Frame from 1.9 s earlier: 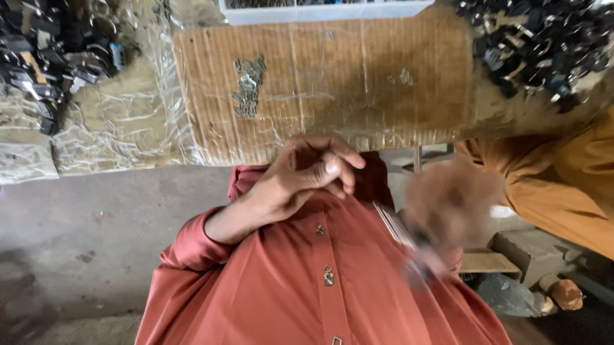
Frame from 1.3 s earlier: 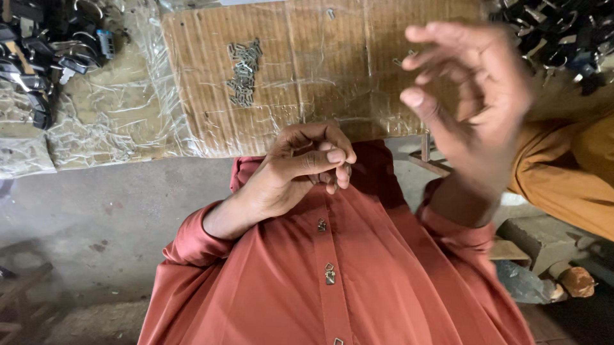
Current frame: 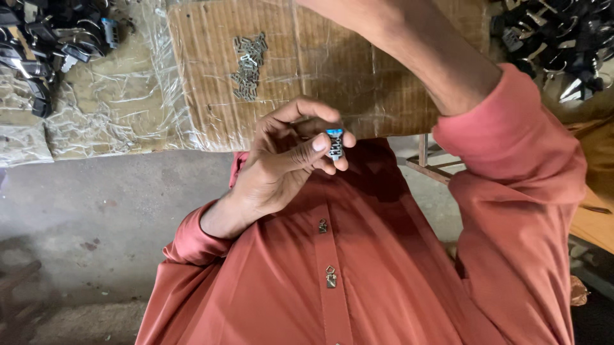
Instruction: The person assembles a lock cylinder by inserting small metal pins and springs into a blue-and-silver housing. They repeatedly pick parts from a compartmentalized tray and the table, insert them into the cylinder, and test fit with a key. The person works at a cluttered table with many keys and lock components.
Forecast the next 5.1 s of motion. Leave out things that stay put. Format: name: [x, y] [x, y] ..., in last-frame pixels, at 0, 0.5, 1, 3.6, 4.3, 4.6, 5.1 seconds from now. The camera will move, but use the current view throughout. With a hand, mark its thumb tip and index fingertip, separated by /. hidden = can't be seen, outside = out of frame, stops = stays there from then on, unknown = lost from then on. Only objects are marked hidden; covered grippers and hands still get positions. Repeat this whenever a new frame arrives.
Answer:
blue-and-silver lock cylinder: [335, 144] [334, 137] [323, 122] [298, 128] [321, 122] [320, 123] [312, 117]
left hand: [319, 141]/[329, 120] [318, 135]/[329, 115] [312, 125]/[316, 105] [286, 129]/[291, 111] [312, 128]/[315, 103] [316, 131]/[313, 111] [310, 127]/[305, 101]

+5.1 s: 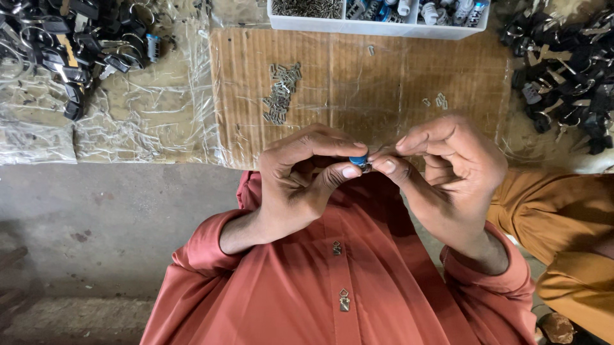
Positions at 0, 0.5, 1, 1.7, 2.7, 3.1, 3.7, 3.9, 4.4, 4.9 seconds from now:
blue-and-silver lock cylinder: [362, 163] [360, 166] [355, 163] [358, 159] [355, 158] [354, 159] [349, 159] [348, 158] [351, 162] [350, 163]
left hand: [358, 170]/[358, 149] [356, 174]/[356, 155] [354, 172]/[352, 154] [353, 166]/[356, 146] [352, 165]/[351, 148] [349, 166]/[347, 148] [346, 165]/[346, 146] stops
right hand: [386, 157]/[406, 140] [379, 154]/[398, 136] [374, 157]/[395, 143] [376, 153]/[399, 115] [374, 150]/[398, 91] [371, 151]/[400, 103] [369, 149]/[390, 101] [376, 151]/[391, 109] [458, 303]/[472, 283] [415, 126]/[397, 120]

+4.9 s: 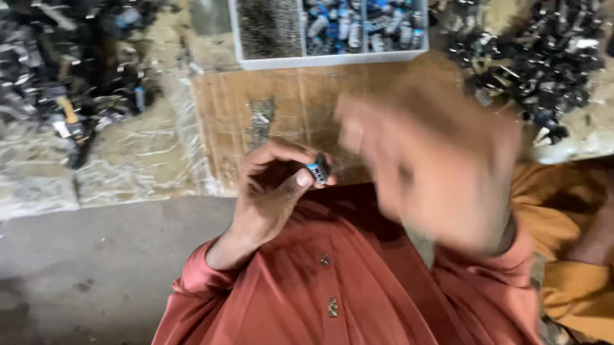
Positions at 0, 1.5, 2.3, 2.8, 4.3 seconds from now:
blue-and-silver lock cylinder: [317, 172] [280, 150] [271, 141] [277, 145] [288, 145]
left hand: [310, 173]/[311, 161] [275, 156]/[272, 141] [267, 149]/[262, 132] [274, 153]/[270, 136] [282, 153]/[278, 135]
right hand: [358, 131]/[341, 128] [281, 14]/[292, 15] [291, 65]/[285, 67] [284, 50]/[281, 49] [288, 73]/[290, 47]

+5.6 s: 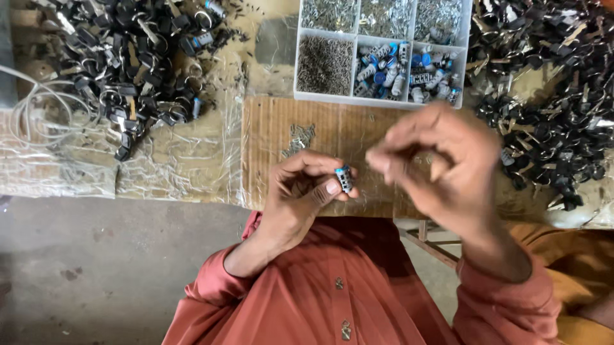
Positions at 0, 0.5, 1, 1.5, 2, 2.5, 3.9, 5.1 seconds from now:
blue-and-silver lock cylinder: [343, 179] [330, 182] [344, 181] [314, 174] [302, 174] [301, 167] [360, 213] [327, 225]
pair of black-headed keys on a ring: hidden hidden hidden hidden [611, 184] [469, 154] stops
left hand: [336, 185]/[338, 165] [324, 187]/[322, 173] [338, 183]/[339, 171] [308, 175]/[309, 162] [296, 174]/[296, 162] [292, 166]/[293, 159] [354, 207]/[360, 200] [324, 224]/[325, 214]
right hand: [382, 150]/[388, 141] [421, 326]/[441, 321] unknown

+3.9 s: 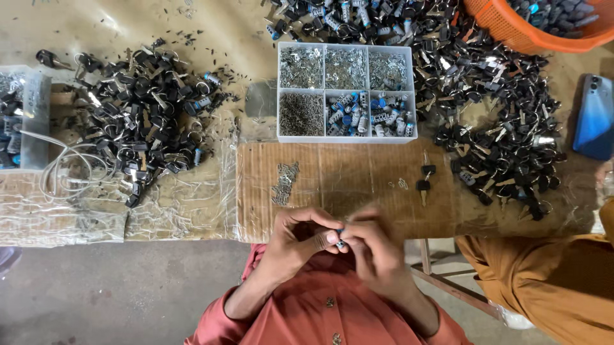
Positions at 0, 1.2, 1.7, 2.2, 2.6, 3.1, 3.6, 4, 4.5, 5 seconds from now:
blue-and-silver lock cylinder: [341, 240] [311, 253] [306, 243] [311, 236] [328, 245] [365, 249] [354, 264] [349, 255] [367, 250] [364, 261]
pinch of small metal wafers: hidden hidden [358, 188] [347, 199] stops
left hand: [335, 235]/[339, 228] [309, 251]/[309, 242] [302, 241]/[303, 232] [308, 233]/[307, 225] [325, 242]/[326, 234] [361, 250]/[366, 240] [359, 264]/[354, 256] [349, 251]/[348, 248] [362, 252]/[368, 239] [365, 263]/[371, 256]
right hand: [354, 232]/[351, 231] [346, 49]/[330, 49] [364, 182]/[351, 178] [365, 220]/[351, 212] [367, 254]/[368, 249] [381, 246]/[379, 246] [371, 247]/[394, 205] [370, 250]/[387, 210] [379, 248]/[379, 248] [375, 264]/[381, 256]

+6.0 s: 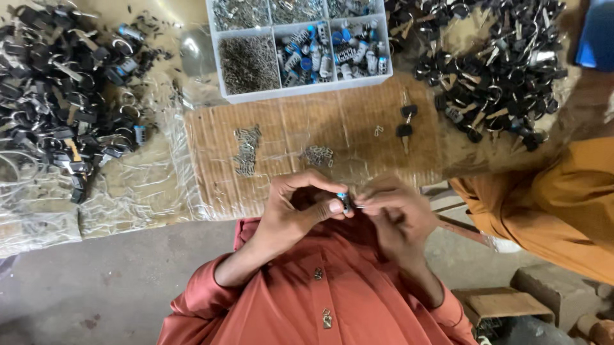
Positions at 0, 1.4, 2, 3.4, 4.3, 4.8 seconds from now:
blue-and-silver lock cylinder: [343, 202] [324, 208] [251, 215] [329, 224] [307, 200] [310, 188]
pair of black-headed keys on a ring: [407, 121] [407, 121] [407, 121] [407, 121] [407, 116] [579, 153]
left hand: [338, 205]/[342, 192] [321, 214]/[325, 197] [254, 220]/[247, 208] [323, 227]/[326, 213] [305, 201]/[307, 192] [307, 191]/[308, 182]
right hand: [366, 202]/[369, 202] [339, 209]/[335, 210] [299, 192]/[293, 180] [327, 226]/[341, 206] [413, 126]/[429, 115] [512, 146]/[545, 128]

